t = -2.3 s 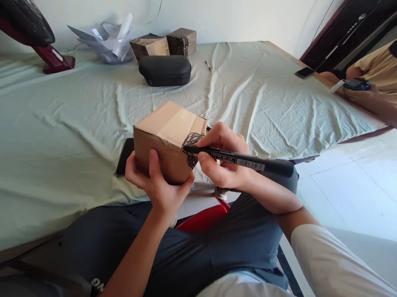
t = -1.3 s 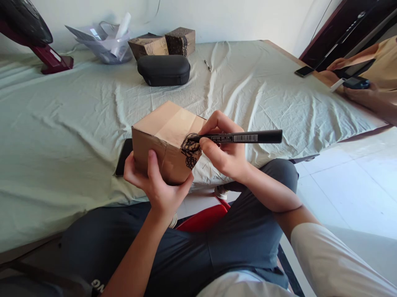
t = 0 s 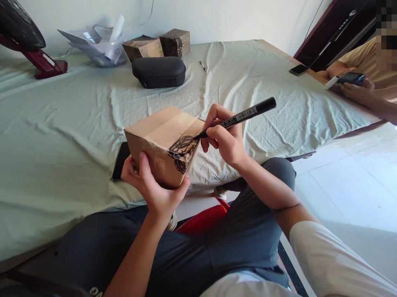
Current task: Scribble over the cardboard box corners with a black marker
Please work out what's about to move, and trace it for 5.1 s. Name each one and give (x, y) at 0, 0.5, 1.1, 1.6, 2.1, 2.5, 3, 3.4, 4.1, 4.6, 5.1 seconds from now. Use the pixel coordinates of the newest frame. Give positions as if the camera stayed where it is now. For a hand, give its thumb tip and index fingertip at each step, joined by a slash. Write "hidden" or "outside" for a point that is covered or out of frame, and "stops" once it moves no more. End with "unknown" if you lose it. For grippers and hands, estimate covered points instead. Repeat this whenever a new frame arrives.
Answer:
cardboard box with scribbled corner: (164, 144) (167, 149) (166, 151) (162, 149) (147, 141) (141, 136) (150, 135) (143, 135) (117, 133) (116, 132) (138, 136)
black marker: hidden hidden (240, 147) (253, 134) (227, 133) (223, 134) (218, 132) (209, 128) (230, 136) stops
black marker cap: hidden hidden hidden hidden (207, 130) (207, 130) (207, 130) (203, 126) (212, 130) (216, 134) (216, 134)
left hand: (189, 175)/(143, 152) (187, 175)/(134, 148) (184, 172)/(129, 148) (179, 170)/(126, 145) (159, 165)/(108, 139) (162, 162)/(106, 138) (170, 168)/(118, 140) (161, 166)/(108, 141) (134, 166)/(77, 143) (135, 167)/(73, 144) (152, 164)/(101, 138)
right hand: (198, 126)/(207, 130) (194, 139)/(199, 134) (191, 149)/(196, 144) (213, 139)/(210, 132) (216, 129)/(218, 126) (221, 137)/(217, 135) (214, 133)/(211, 131) (206, 129)/(205, 128) (208, 128)/(210, 136) (193, 146)/(190, 136) (191, 147)/(188, 135)

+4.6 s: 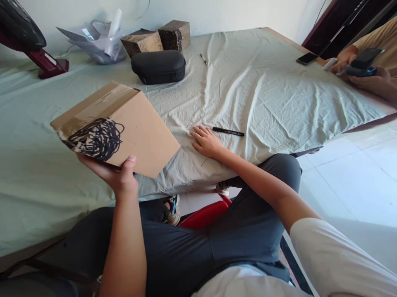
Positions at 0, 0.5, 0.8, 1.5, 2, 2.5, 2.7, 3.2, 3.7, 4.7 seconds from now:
cardboard box with scribbled corner: (116, 130) (137, 133) (138, 133) (168, 143) (180, 124) (180, 125) (179, 125) (179, 126) (178, 126) (175, 124)
black smartphone: (119, 168) (119, 168) (119, 168) (119, 168) (129, 154) (110, 137) (85, 123) (116, 137) (121, 135) (148, 160)
left hand: (136, 164)/(76, 142) (152, 161)/(102, 135) (154, 160)/(103, 133) (154, 153)/(140, 132) (143, 157)/(126, 158) (126, 137)/(111, 142) (116, 131)/(90, 130) (151, 139)/(122, 130) (153, 137)/(127, 130) (162, 157)/(142, 156)
right hand: (194, 142)/(191, 132) (192, 143)/(189, 131) (190, 140)/(189, 128) (192, 159)/(191, 118) (200, 136)/(204, 110) (200, 137)/(203, 112) (198, 139)/(203, 113) (196, 139)/(199, 115) (194, 139)/(197, 116) (191, 139)/(195, 115)

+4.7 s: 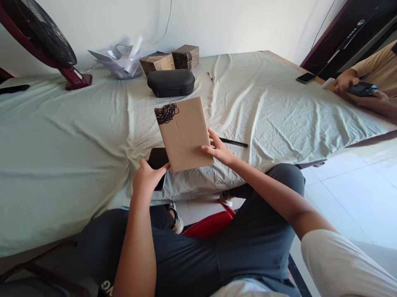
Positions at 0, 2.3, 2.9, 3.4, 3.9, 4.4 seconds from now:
cardboard box with scribbled corner: (184, 134) (185, 140) (200, 147) (194, 139) (189, 147) (195, 144)
black smartphone: (158, 166) (152, 159) stops
right hand: (199, 147)/(202, 126) (206, 179)/(196, 141) (217, 133)/(200, 145) (213, 169)/(204, 125) (209, 173)/(207, 121) (208, 156)/(198, 141)

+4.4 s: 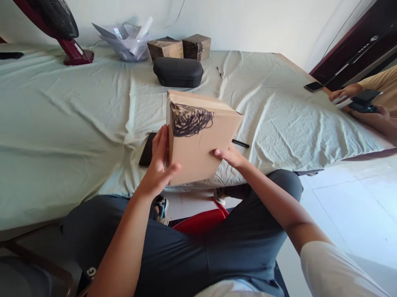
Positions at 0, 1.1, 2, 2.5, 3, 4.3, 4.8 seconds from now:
cardboard box with scribbled corner: (198, 138) (181, 136) (184, 138) (199, 149) (197, 149) hidden (190, 143)
black marker: (239, 144) (226, 141) (237, 123) (242, 137) (236, 138) (234, 158) (235, 162)
left hand: (174, 165)/(169, 130) (185, 160)/(157, 125) (190, 161)/(159, 129) (192, 163)/(170, 135) (194, 165)/(167, 137) unknown
right hand: (212, 151)/(201, 136) (216, 137)/(216, 137) (240, 113)/(228, 114) (214, 123)/(212, 123) (213, 127)/(210, 128) (212, 146)/(209, 150) (213, 151)/(209, 156)

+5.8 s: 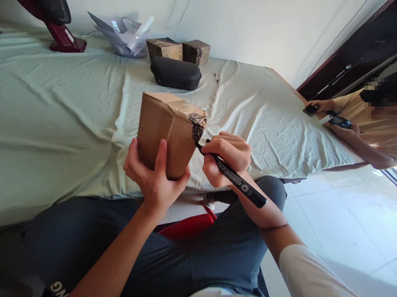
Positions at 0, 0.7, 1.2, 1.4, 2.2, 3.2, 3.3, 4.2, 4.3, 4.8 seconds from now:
cardboard box with scribbled corner: (170, 134) (177, 138) (179, 139) stops
black marker: (233, 177) (240, 166) (233, 175) (230, 174) (250, 144) (251, 135) (250, 134) (254, 127) stops
left hand: (188, 165)/(167, 139) (189, 169)/(174, 144) (189, 169)/(176, 144) (189, 170)/(177, 144) (185, 171)/(174, 150) (187, 172)/(175, 154) (187, 172)/(173, 154) (186, 173)/(172, 154) stops
right hand: (209, 156)/(209, 162) (216, 144)/(213, 150) (216, 146)/(213, 155) (214, 147)/(211, 154) (219, 134)/(219, 138) (224, 124)/(228, 136) (224, 124)/(229, 135) (227, 120)/(234, 132) stops

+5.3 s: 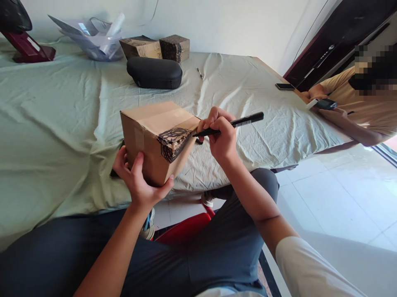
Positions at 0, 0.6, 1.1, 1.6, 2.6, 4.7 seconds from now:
cardboard box with scribbled corner: (159, 142) (157, 141) (148, 135) (147, 130) (149, 129) (175, 157)
black marker: (230, 125) (219, 135) (229, 132) (214, 147) (202, 140) hidden
left hand: (173, 176)/(143, 152) (172, 175)/(136, 148) (167, 167)/(118, 141) (164, 165)/(122, 141) (165, 164)/(123, 140) (150, 154)/(166, 165)
right hand: (207, 118)/(213, 129) (193, 126)/(199, 135) (214, 118)/(217, 124) (207, 146)/(207, 140) (198, 141)/(198, 140) (195, 151)/(182, 136)

